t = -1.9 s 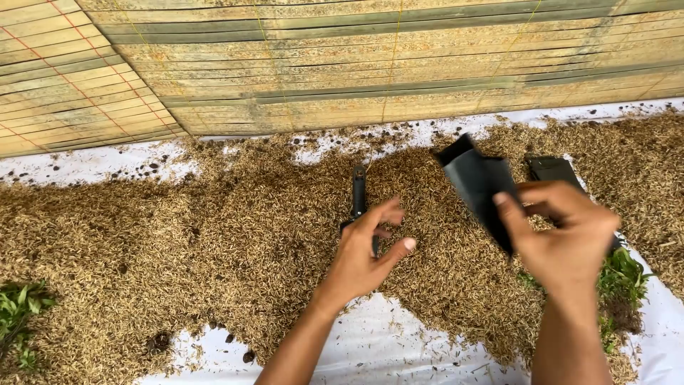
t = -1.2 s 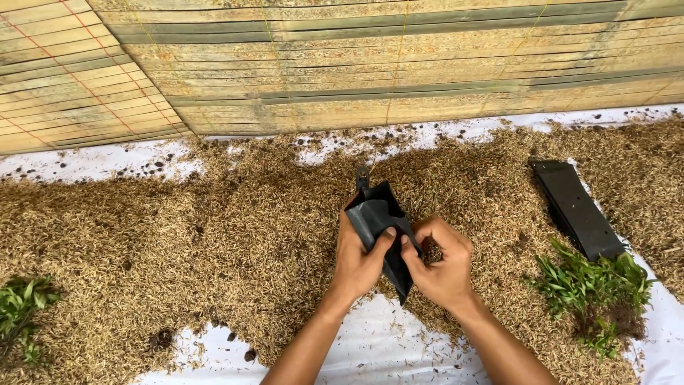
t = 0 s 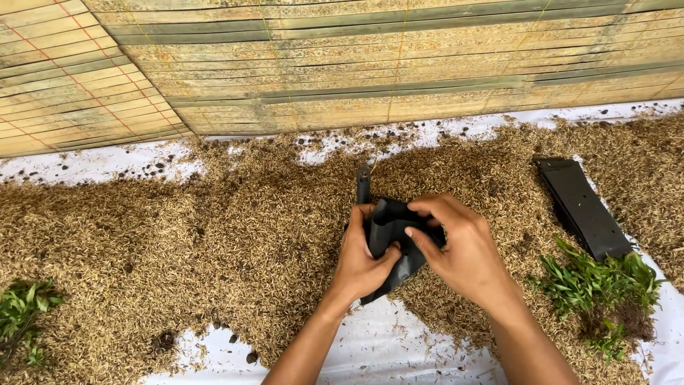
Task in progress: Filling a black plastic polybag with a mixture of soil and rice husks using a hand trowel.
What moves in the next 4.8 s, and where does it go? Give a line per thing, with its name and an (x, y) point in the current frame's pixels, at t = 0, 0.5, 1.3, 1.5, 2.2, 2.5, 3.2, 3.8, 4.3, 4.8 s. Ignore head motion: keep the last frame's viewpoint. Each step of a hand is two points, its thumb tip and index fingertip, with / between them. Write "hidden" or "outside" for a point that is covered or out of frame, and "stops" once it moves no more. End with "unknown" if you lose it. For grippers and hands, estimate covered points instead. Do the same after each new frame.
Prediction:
black plastic polybag: (398, 244) (393, 281) (385, 283) (387, 283) (382, 301) (381, 299) (389, 293) stops
black hand trowel: (363, 192) (363, 192) (363, 192) (363, 192) (363, 192) (363, 192) (363, 192) (402, 182) (421, 212) (452, 185)
left hand: (400, 247)/(386, 217) (393, 240)/(396, 236) (361, 247)/(373, 238) (372, 254)/(381, 243) (364, 265)/(373, 256) (365, 264)/(373, 254) (360, 256)/(366, 249) stops
right hand: (420, 230)/(410, 207) (406, 263)/(392, 261) (402, 344)/(399, 295) (403, 345)/(398, 298) (409, 367)/(390, 320) (405, 372)/(413, 331) (376, 195)/(367, 154) (414, 172)/(422, 165) (446, 213)/(447, 204) (483, 180)/(491, 185)

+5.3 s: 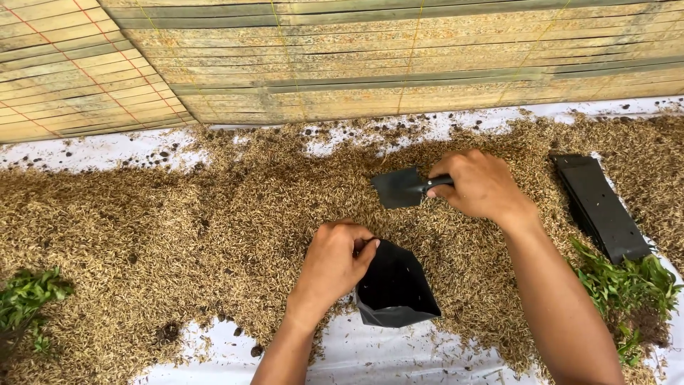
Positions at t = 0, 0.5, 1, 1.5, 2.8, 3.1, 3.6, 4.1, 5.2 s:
black hand trowel: (420, 186) (392, 191) (417, 185) (460, 238) (470, 233) (450, 224) (414, 224) (402, 223) (464, 240)
left hand: (369, 246)/(371, 242) (370, 247)/(372, 241) (366, 244)/(370, 240) (365, 244)/(367, 240) (365, 251)/(366, 246) (362, 251)/(368, 244) (361, 247)/(367, 247) (363, 248)/(368, 249) (360, 256)/(361, 246)
right hand: (441, 187)/(438, 179) (410, 196)/(407, 188) (436, 191)/(429, 183) (482, 248)/(473, 234) (510, 232)/(517, 229) (474, 222)/(484, 220) (432, 231)/(431, 222) (418, 227)/(418, 219) (482, 251)/(476, 233)

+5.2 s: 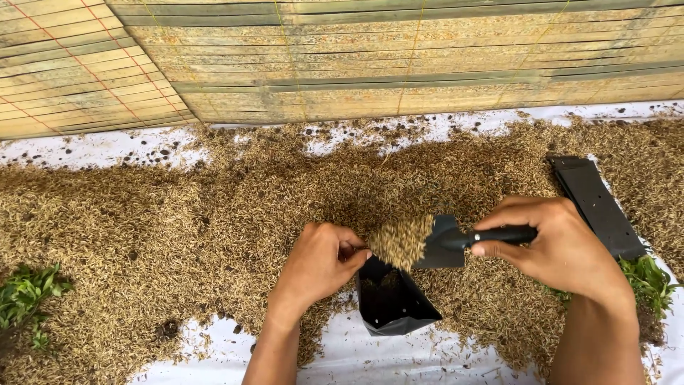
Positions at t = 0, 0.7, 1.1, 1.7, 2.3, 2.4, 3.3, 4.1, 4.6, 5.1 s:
black hand trowel: (462, 240) (417, 275) (425, 291) (399, 284) (406, 265) (404, 265) (398, 279) (405, 280) (395, 282) (399, 285)
left hand: (359, 256)/(360, 246) (367, 251)/(372, 250) (366, 250)/(372, 250) (347, 267)/(353, 260) (358, 247)/(366, 249) (360, 242)/(371, 242) (364, 255)/(367, 259) (364, 258)/(372, 252) (364, 250)/(371, 256) (355, 261)/(360, 256)
right hand: (479, 251)/(473, 233) (441, 278)/(431, 269) (456, 297)/(443, 293) (409, 300)/(402, 289) (412, 285)/(407, 272) (408, 286)/(405, 274) (406, 293)/(397, 282) (415, 301)/(410, 293) (405, 294)/(391, 288) (412, 299)/(400, 293)

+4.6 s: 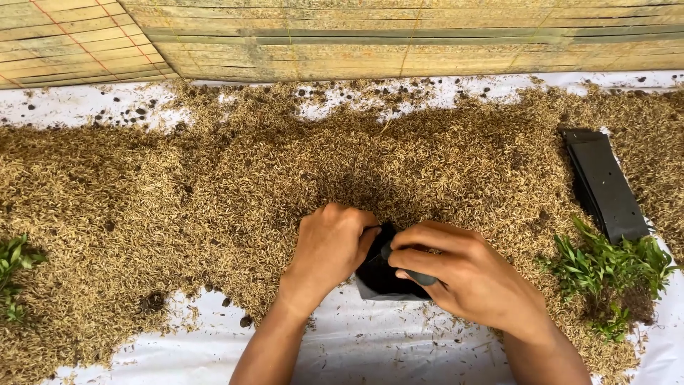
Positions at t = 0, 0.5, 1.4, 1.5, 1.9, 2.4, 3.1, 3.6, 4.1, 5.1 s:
black plastic polybag: (386, 269) (386, 268) (384, 269) (383, 270) (380, 267) (385, 273) (373, 271) (373, 277) (376, 275) (385, 278)
black hand trowel: (395, 259) (399, 263) (401, 285) (405, 284) (398, 282) (397, 257) (389, 284) (378, 280) (384, 271) (410, 275)
left hand: (361, 222)/(368, 229) (351, 234)/(357, 229) (346, 266)/(349, 213) (345, 251)/(350, 209) (339, 248)/(338, 241) (350, 232)/(347, 237) (332, 240)/(326, 237) (332, 246)/(334, 240) (331, 243)/(331, 243) (339, 259)/(345, 237)
right hand: (406, 272)/(391, 266) (413, 278)/(401, 271) (420, 294)/(399, 288) (418, 297)/(407, 287) (431, 291)/(399, 285) (415, 270)/(397, 264) (447, 289)/(397, 297) (430, 285)/(386, 297) (436, 277)/(394, 288) (467, 281)/(416, 280)

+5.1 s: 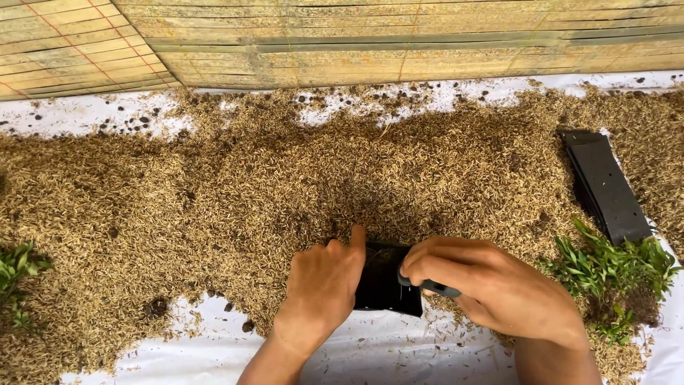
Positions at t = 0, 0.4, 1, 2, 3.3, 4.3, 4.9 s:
black hand trowel: (408, 278) (409, 290) (390, 268) (493, 193) (472, 235) (467, 245) (461, 243)
left hand: (340, 263)/(345, 241) (343, 266)/(349, 246) (342, 247)/(345, 250) (360, 250)/(342, 252) (353, 242)/(340, 258) (355, 254)/(342, 259) (347, 248)/(342, 260)
right hand: (466, 283)/(414, 283) (445, 284)/(408, 286) (415, 270)/(393, 267) (526, 208)/(516, 188) (507, 245)/(490, 224) (505, 264)/(491, 237) (508, 257)/(492, 238)

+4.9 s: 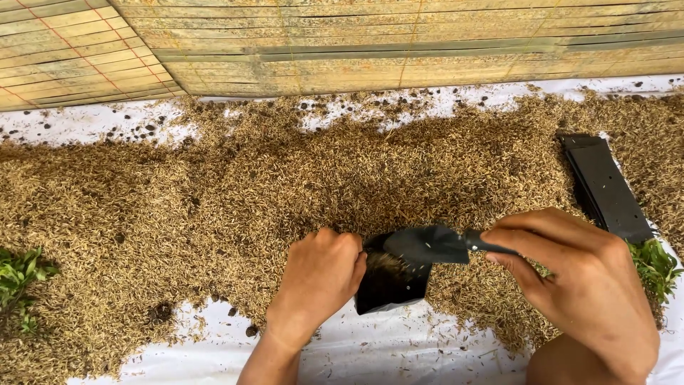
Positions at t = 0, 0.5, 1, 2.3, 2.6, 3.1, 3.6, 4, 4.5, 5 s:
black hand trowel: (460, 243) (399, 261) (407, 258) (440, 214) (440, 220) (426, 204) (406, 209) (387, 205) (395, 203) (446, 200)
left hand: (348, 249)/(344, 261) (347, 249)/(347, 257) (354, 250)/(350, 251) (347, 246)/(343, 255) (349, 247)/(349, 237) (380, 268)/(386, 251) (371, 265)/(395, 255) (378, 266)/(384, 254) (385, 272)/(391, 248) (371, 265)/(357, 230)
right hand: (506, 256)/(490, 237) (427, 278)/(406, 274) (437, 275)/(416, 272) (470, 209)/(463, 199) (463, 212)/(460, 209) (445, 201)/(444, 195) (430, 211)/(425, 207) (409, 208)/(406, 200) (421, 204)/(415, 205) (468, 204)/(457, 196)

